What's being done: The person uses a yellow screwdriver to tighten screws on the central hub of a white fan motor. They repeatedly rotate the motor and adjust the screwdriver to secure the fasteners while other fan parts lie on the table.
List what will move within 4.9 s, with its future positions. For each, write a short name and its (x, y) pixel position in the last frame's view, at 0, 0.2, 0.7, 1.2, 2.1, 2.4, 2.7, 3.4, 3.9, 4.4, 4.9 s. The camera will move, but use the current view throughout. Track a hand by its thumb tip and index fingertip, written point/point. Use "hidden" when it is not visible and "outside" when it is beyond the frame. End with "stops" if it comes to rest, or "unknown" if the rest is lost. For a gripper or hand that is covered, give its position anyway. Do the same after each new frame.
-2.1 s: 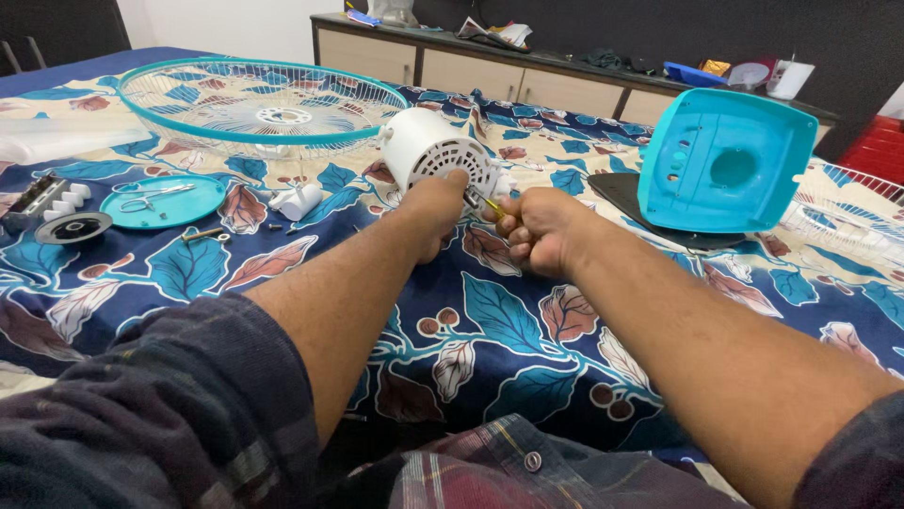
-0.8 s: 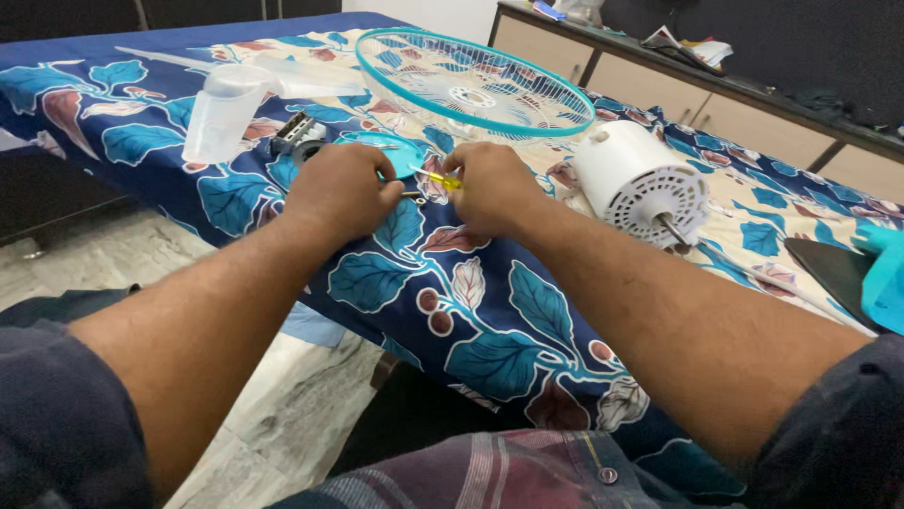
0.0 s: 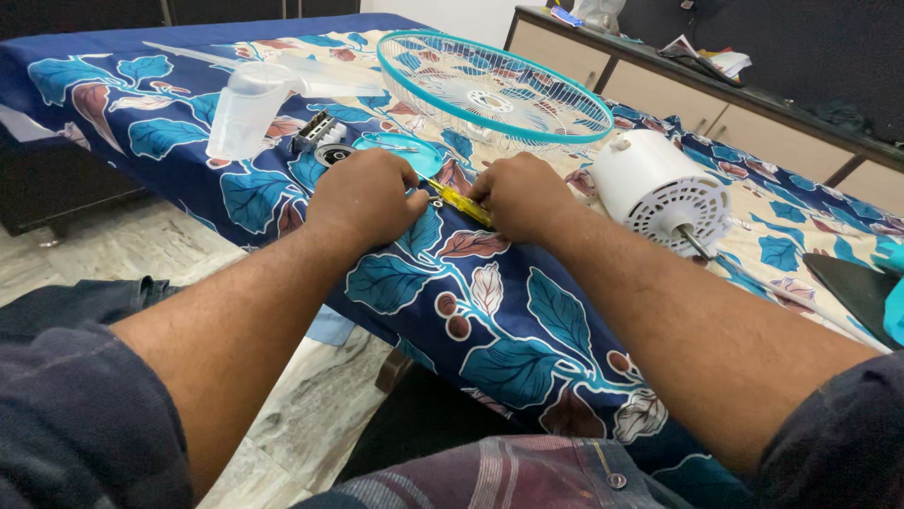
white fan motor: (658, 192) (658, 192) (658, 192) (658, 192) (755, 214) (758, 208) (750, 219) (771, 226) (821, 256) (859, 281) (861, 279)
left hand: (425, 199)/(410, 189) (424, 204)/(408, 193) (413, 215)/(394, 205) (550, 174)/(540, 184) (730, 152)/(733, 187) (741, 181)/(722, 195) (727, 207)/(692, 182) (744, 211)/(745, 171) (839, 210)/(834, 159) (874, 248)/(865, 196) (832, 319)/(878, 199)
right hand: (497, 212)/(471, 200) (493, 214)/(476, 205) (561, 178)/(567, 172) (732, 233)/(726, 241) (781, 268)/(765, 272) (772, 271)/(754, 281) (764, 278)/(759, 283) (767, 259)/(769, 263) (868, 245)/(839, 267) outside/(875, 226) outside/(866, 227)

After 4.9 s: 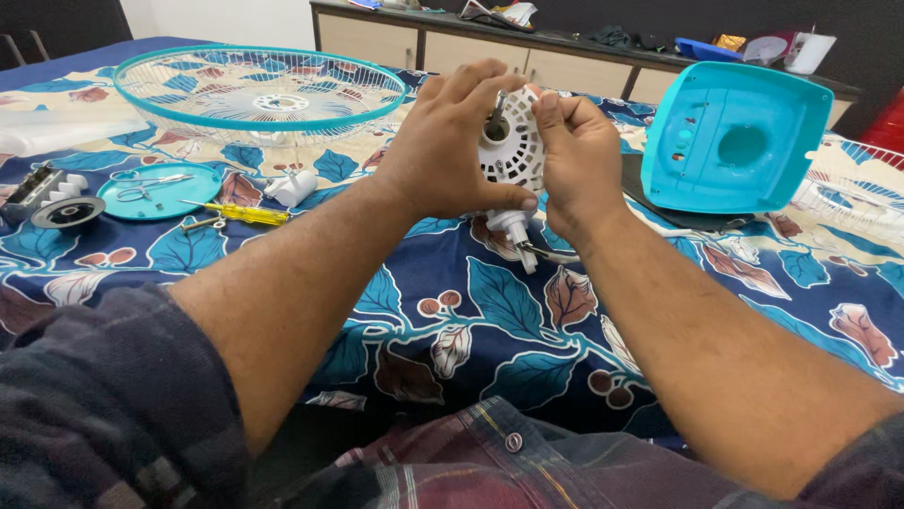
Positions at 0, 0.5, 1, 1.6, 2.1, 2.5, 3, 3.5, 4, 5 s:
small metal screw: hidden hidden hidden hidden (549, 145) (521, 129) stops
left hand: (527, 199)/(516, 84) (517, 151)/(512, 88) (512, 152)/(503, 98) (512, 148)/(496, 118) (512, 150)/(501, 117) (512, 149)/(504, 98) (515, 150)/(484, 82) (513, 155)/(490, 83) (510, 156)/(488, 83) (514, 160)/(486, 62)
right hand: (550, 96)/(535, 113) (556, 92)/(529, 98) (555, 91)/(529, 94) (593, 115)/(583, 102) (568, 127)/(558, 117) (531, 133)/(531, 123) (522, 133)/(527, 128) (530, 137)/(531, 128) (527, 131)/(528, 125) (530, 139)/(529, 133)

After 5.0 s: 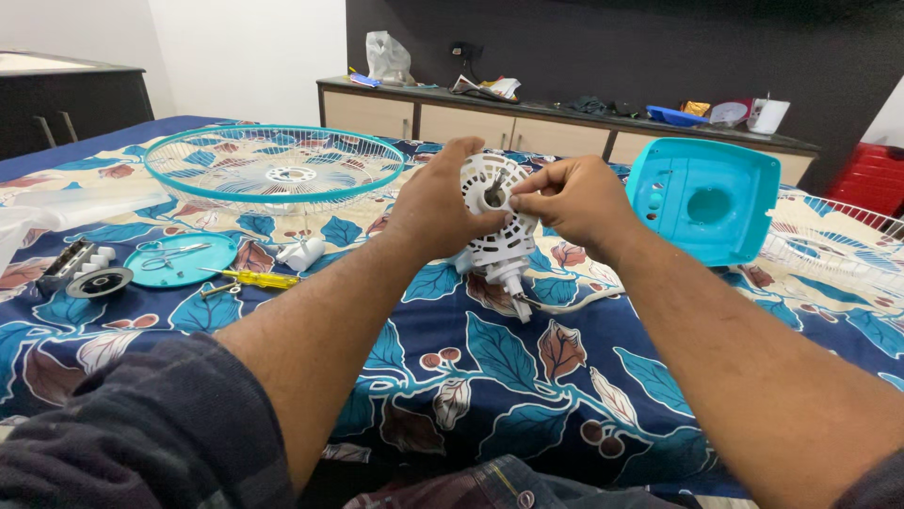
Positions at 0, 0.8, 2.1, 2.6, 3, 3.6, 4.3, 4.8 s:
white fan motor: (494, 218) (497, 217) (477, 211) (477, 209) (509, 218) stops
yellow screwdriver: (254, 279) (254, 279) (254, 279) (345, 122) (528, 169) (595, 210) (623, 232) (626, 184)
left hand: (503, 223)/(475, 143) (503, 222)/(474, 143) (248, 253)/(258, 235) (344, 135)/(349, 157) (529, 153)/(531, 152) (483, 208)/(523, 139) (514, 272)/(494, 153) (518, 276)/(486, 154)
right hand: (516, 204)/(515, 198) (512, 194)/(520, 179) (465, 260)/(529, 168) (462, 262)/(528, 166) (479, 259)/(508, 176) (625, 175)/(619, 191) (586, 219)/(566, 232) (630, 167)/(609, 205)

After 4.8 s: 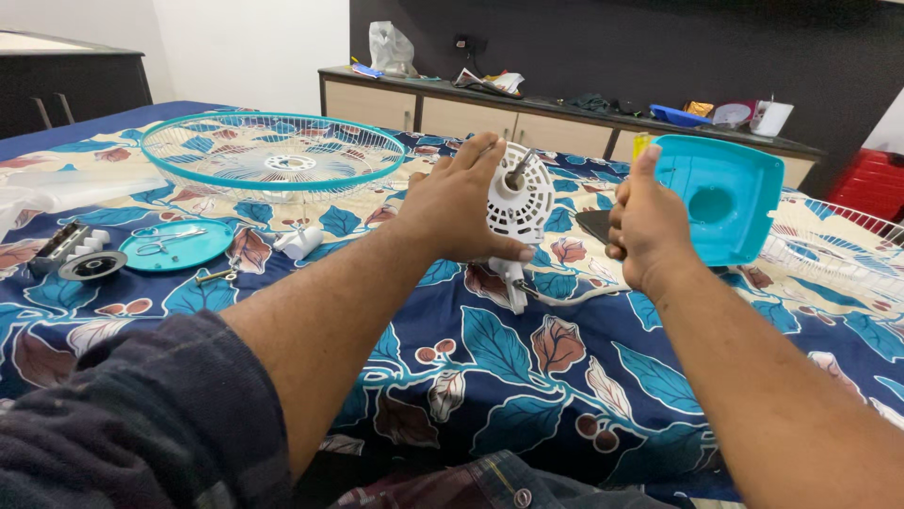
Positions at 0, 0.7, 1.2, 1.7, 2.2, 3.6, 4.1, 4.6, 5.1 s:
yellow screwdriver: (637, 177) (594, 121) (584, 130) (582, 132) (582, 133) (581, 135) (580, 131) (585, 132) (582, 157)
left hand: (525, 267)/(496, 142) (515, 279)/(499, 137) (516, 280)/(498, 136) (511, 273)/(504, 133) (506, 268)/(507, 130) stops
right hand: (642, 159)/(619, 198) (586, 120)/(637, 62) (573, 127)/(622, 83) (591, 109)/(608, 87) (591, 105)/(608, 89) (589, 108)/(608, 104) (596, 110)/(598, 75) (574, 116)/(598, 97) (588, 137)/(619, 142)

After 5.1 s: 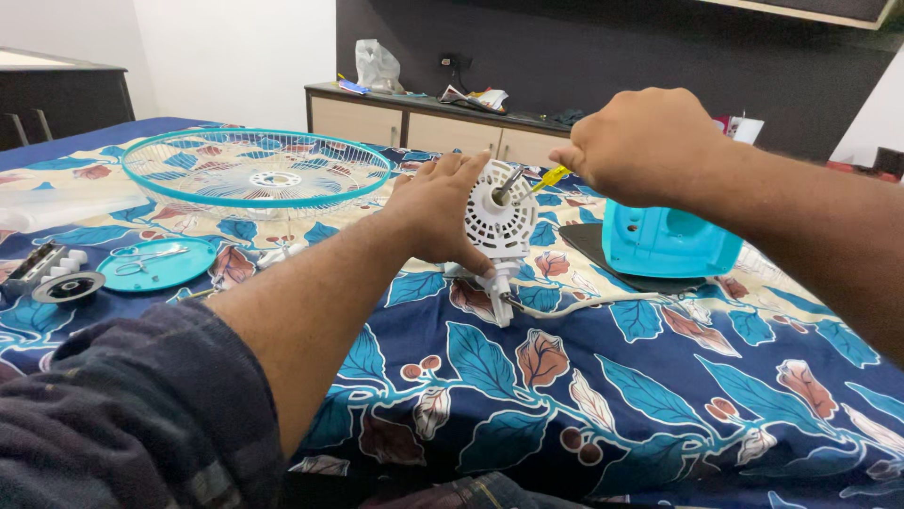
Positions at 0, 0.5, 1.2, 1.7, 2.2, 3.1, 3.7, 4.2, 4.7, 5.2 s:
yellow screwdriver: (557, 175) (533, 154) (545, 154) (557, 163) (556, 155) stops
right hand: (562, 156)/(592, 160) (541, 148)/(539, 139) (549, 131)/(561, 92) (568, 139)/(582, 120) (565, 133)/(582, 105) (551, 128)/(583, 114) (545, 124)/(579, 108) (555, 123)/(568, 106) (537, 125)/(583, 125) (548, 130)/(580, 119)

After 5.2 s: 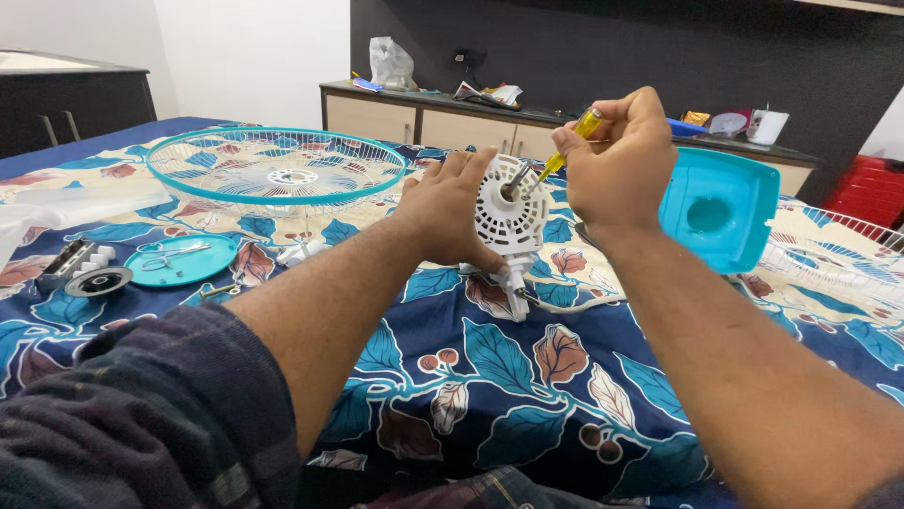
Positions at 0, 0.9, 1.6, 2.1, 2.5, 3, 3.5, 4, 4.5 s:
white fan motor: (510, 212) (437, 237) (473, 248) (473, 248) (473, 248) (473, 248) (409, 215) (461, 219) (496, 217)
yellow screwdriver: (566, 148) hidden hidden hidden (356, 273) (350, 223) (410, 249) (476, 220) (539, 212)
left hand: (499, 280)/(488, 147) (425, 295)/(389, 195) (295, 260)/(287, 249) (310, 271)/(298, 268) (289, 276)/(274, 272) (308, 217)/(337, 225) (336, 219)/(354, 236) (394, 204)/(399, 207) (486, 195)/(477, 186)
right hand: (564, 127)/(597, 115) (491, 263)/(503, 251) (367, 297)/(373, 285) (368, 287)/(379, 280) (345, 284)/(354, 278) (318, 221)/(327, 220) (373, 263)/(384, 228) (465, 223)/(462, 220) (514, 201)/(510, 200)

